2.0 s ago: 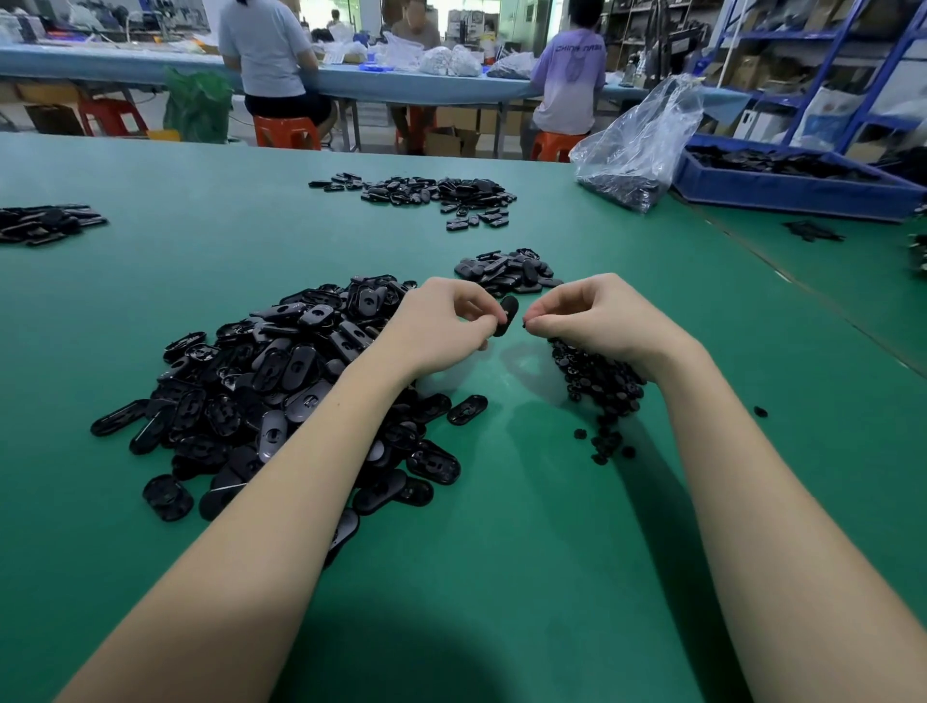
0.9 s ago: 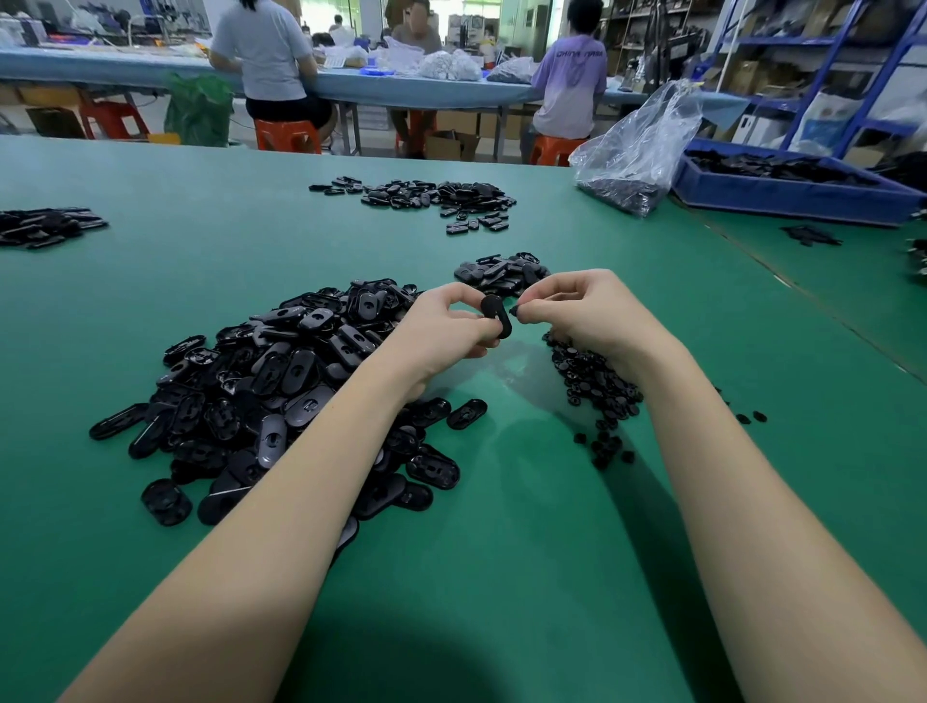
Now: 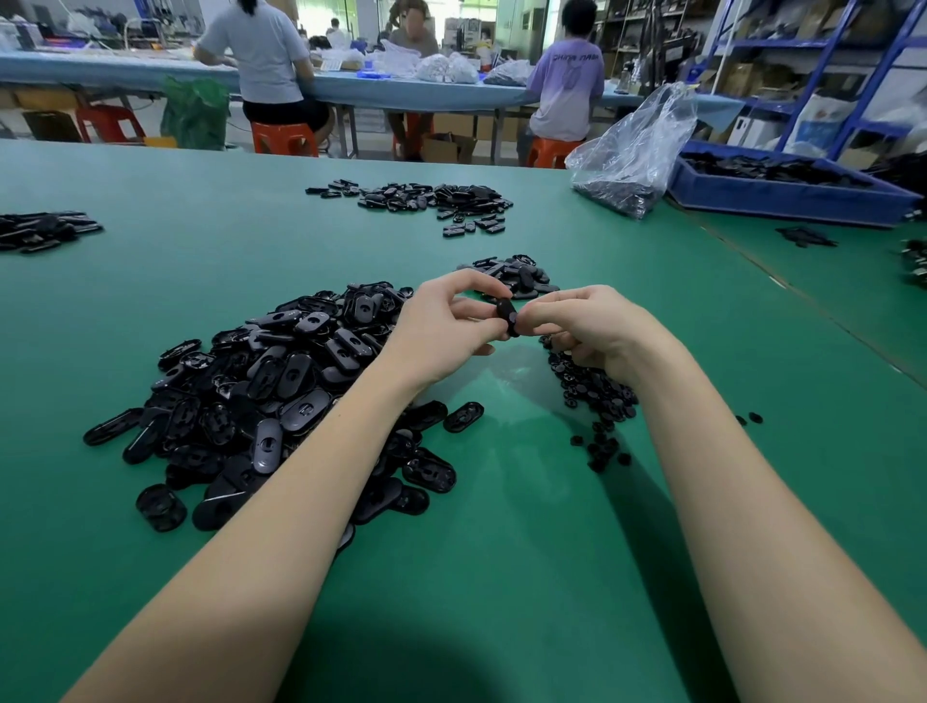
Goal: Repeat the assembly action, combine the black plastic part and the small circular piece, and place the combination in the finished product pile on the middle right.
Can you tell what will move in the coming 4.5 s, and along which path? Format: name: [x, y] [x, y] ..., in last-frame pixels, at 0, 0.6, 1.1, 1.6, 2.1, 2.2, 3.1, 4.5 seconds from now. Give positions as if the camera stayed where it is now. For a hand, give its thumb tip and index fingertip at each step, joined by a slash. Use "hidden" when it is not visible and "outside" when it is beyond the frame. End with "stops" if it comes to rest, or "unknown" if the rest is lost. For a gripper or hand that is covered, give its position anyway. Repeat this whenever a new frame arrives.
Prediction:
black oval plastic part: [507, 316] [504, 308] [496, 321] [493, 324] [497, 322] [507, 310] [522, 275] hidden
black oval plastic part: [463, 417] [463, 417] [463, 417] [463, 417] [463, 417] [463, 417] hidden [490, 361]
left hand: [506, 324]/[509, 299] [504, 318]/[501, 296] [500, 328]/[495, 313] [502, 324]/[497, 315] [485, 307]/[477, 299] [486, 308]/[479, 304] [486, 365]/[500, 368] [491, 337]/[509, 325]
right hand: [513, 325]/[512, 318] [507, 304]/[517, 311] [506, 333]/[517, 333] [501, 329]/[519, 333] [504, 330]/[504, 316] [517, 316]/[518, 306] [528, 271]/[528, 271] [556, 365]/[555, 360]

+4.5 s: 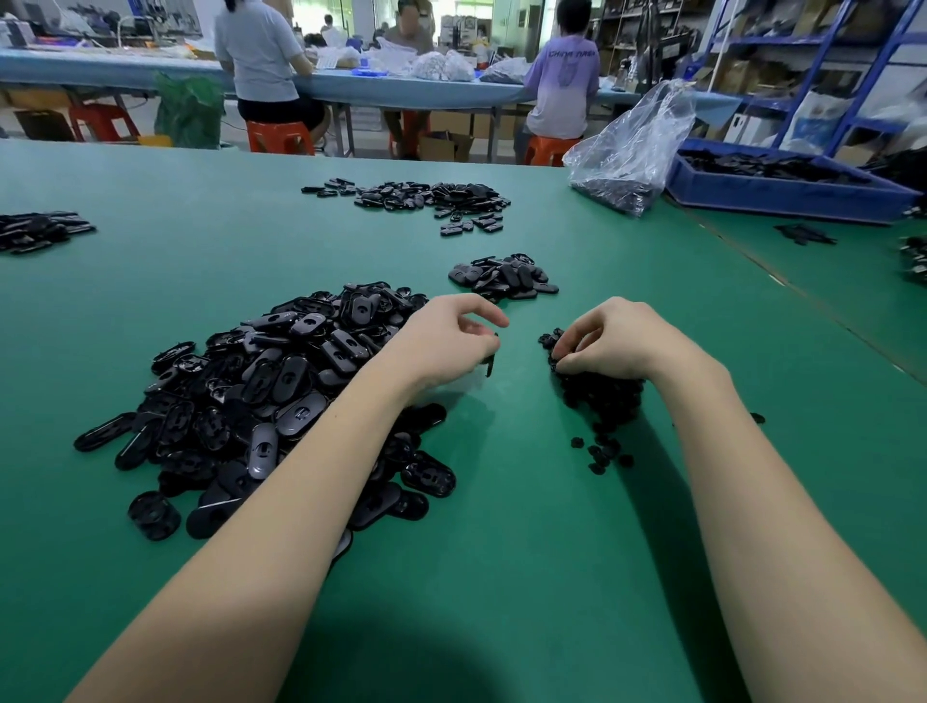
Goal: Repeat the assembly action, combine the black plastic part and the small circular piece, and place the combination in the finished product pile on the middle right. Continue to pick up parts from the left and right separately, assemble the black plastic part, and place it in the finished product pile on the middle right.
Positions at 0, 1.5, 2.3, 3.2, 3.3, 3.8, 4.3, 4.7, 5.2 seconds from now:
black oval plastic part: [490, 362] [503, 323] [497, 323] [488, 328] [487, 322] [507, 313] [509, 275] [501, 274] hidden
left hand: [490, 337]/[508, 325] [494, 324]/[502, 305] [496, 331]/[500, 317] [488, 340]/[490, 325] [488, 332]/[487, 319] [490, 322]/[480, 319] [504, 353]/[493, 352] [502, 355]/[492, 352] [469, 355]/[494, 358]
right hand: [556, 366]/[554, 360] [508, 325]/[514, 327] [491, 322]/[510, 327] [495, 334]/[511, 335] [494, 326]/[508, 326] [518, 319]/[516, 307] [516, 271]/[514, 267] [507, 268]/[507, 268] [509, 324]/[505, 326]

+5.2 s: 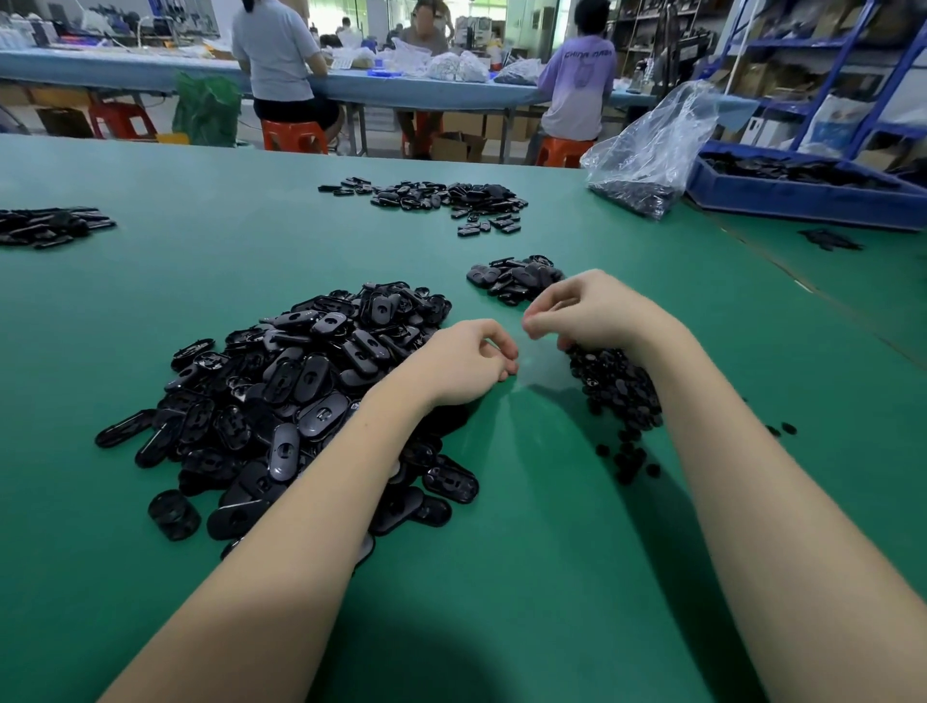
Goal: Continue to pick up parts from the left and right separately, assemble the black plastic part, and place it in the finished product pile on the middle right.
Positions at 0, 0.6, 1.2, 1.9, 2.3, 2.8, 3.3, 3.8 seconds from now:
black oval plastic part: hidden [446, 421] [538, 361] [521, 345] [521, 341] [525, 342] stops
small black circular piece: hidden hidden hidden hidden [568, 346] [548, 334] [539, 336] [534, 344]
left hand: [491, 357]/[516, 361] [495, 300]/[513, 327] [535, 355]/[541, 345] [503, 354]/[519, 331] [512, 352]/[507, 329] [516, 356]/[513, 330] [514, 353]/[512, 327] [521, 356]/[522, 325]
right hand: [532, 327]/[528, 329] [462, 422]/[461, 407] [548, 357]/[548, 347] [603, 400]/[591, 385] [567, 357]/[573, 351] [550, 336]/[544, 336] [540, 336]/[536, 323] [527, 340]/[544, 322]

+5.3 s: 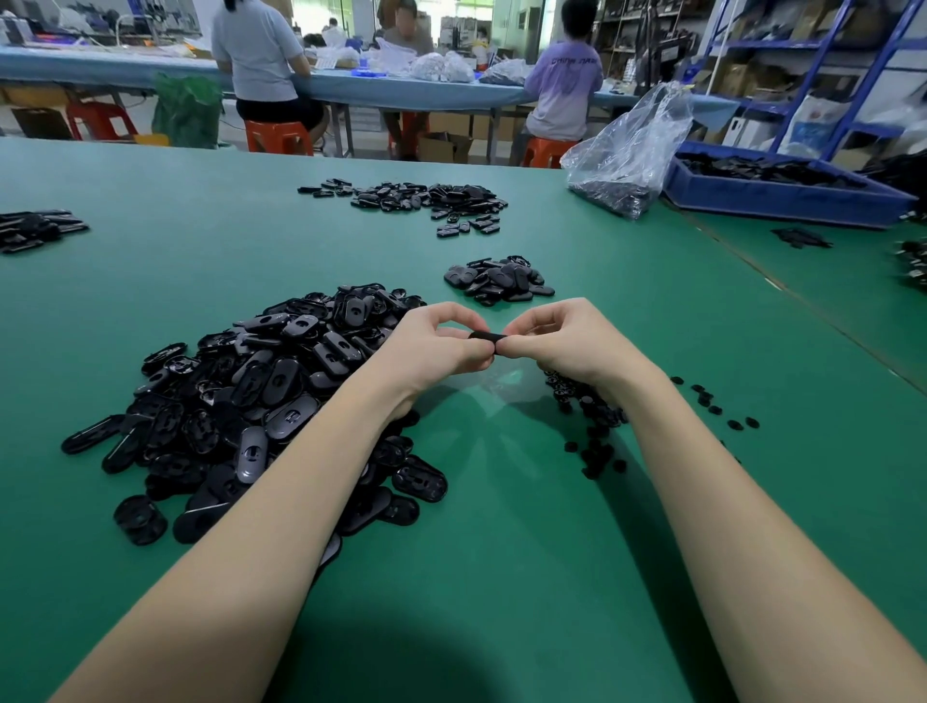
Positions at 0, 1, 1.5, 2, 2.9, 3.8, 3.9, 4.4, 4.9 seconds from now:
black oval plastic part: [487, 338] [490, 329] [524, 277] [507, 278] hidden hidden hidden hidden hidden
small black circular piece: hidden hidden hidden hidden hidden hidden hidden [541, 352] [509, 317]
left hand: [487, 353]/[484, 338] [479, 333]/[475, 317] [497, 365]/[488, 355] [504, 370]/[487, 350] [460, 323]/[459, 319] [493, 329]/[497, 301] [489, 341]/[494, 310] [472, 334]/[481, 300] [488, 345]/[491, 313]
right hand: [495, 344]/[505, 347] [497, 336]/[497, 322] [531, 281]/[531, 275] [511, 273]/[512, 271] [519, 321]/[513, 328] [557, 343]/[545, 345] [560, 353]/[545, 352] [550, 352]/[546, 356] [506, 312]/[511, 315]

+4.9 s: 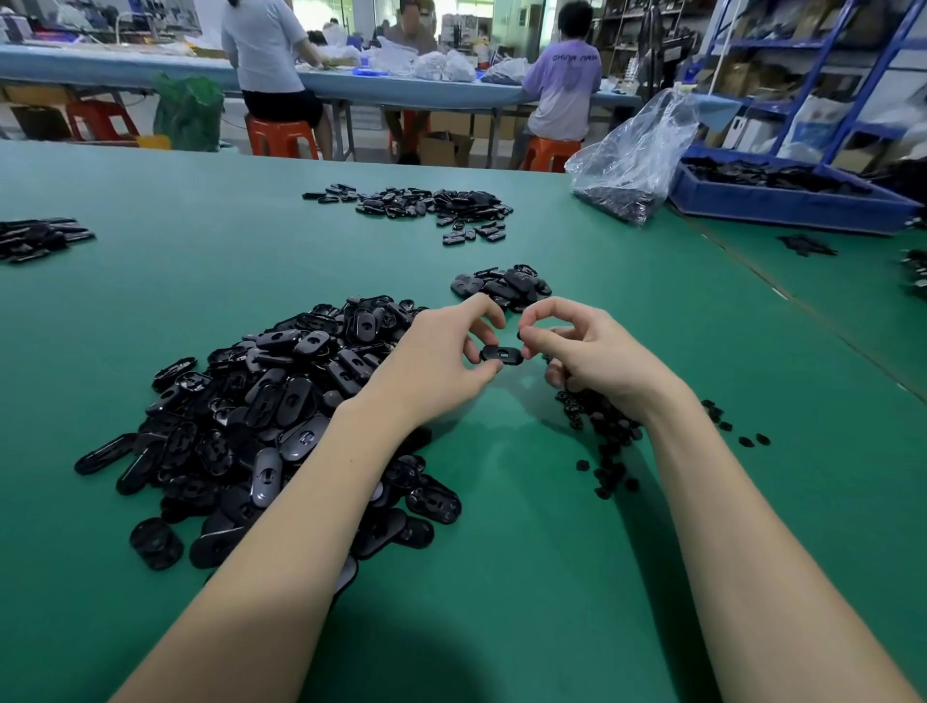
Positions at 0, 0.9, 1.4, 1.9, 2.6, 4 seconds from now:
black oval plastic part: [501, 355] [487, 338] [490, 338] [493, 325] [477, 333] [493, 329]
small black circular piece: [521, 335] [495, 345] [496, 344] hidden hidden hidden
left hand: [500, 362]/[503, 330] [482, 342]/[473, 301] [487, 341]/[480, 301] [484, 334]/[473, 298] [477, 343]/[483, 327] [471, 331]/[468, 313]
right hand: [518, 329]/[523, 332] [493, 340]/[513, 326] [491, 342]/[514, 334] [493, 320]/[498, 331] [486, 338]/[496, 340] [499, 339]/[500, 323]

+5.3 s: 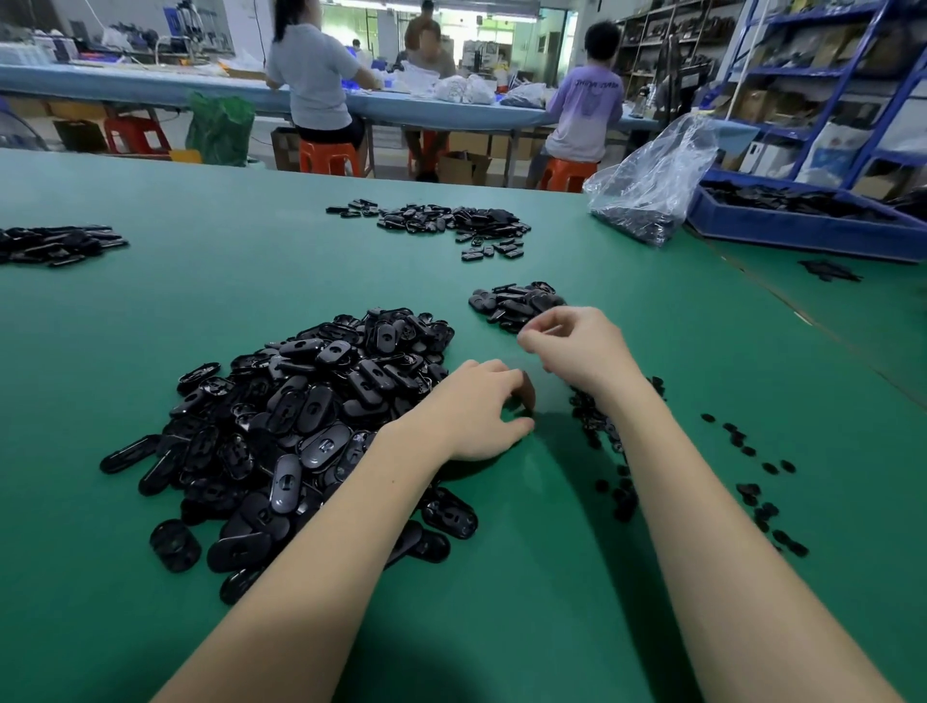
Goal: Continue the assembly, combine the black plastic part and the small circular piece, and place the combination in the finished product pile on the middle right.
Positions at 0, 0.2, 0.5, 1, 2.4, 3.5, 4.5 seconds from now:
black oval plastic part: hidden hidden hidden [462, 373] [509, 353] [517, 352] [502, 358]
left hand: [534, 418]/[531, 400] [523, 409]/[529, 407] [461, 369]/[460, 351] [477, 381]/[479, 348] [523, 371]/[521, 334] [511, 363]/[521, 336] [504, 369]/[502, 353]
right hand: [525, 334]/[522, 338] [526, 362]/[522, 368] [528, 362]/[523, 367] [541, 356]/[536, 363] [523, 362]/[524, 361] [522, 360]/[521, 354] [511, 365]/[522, 367]

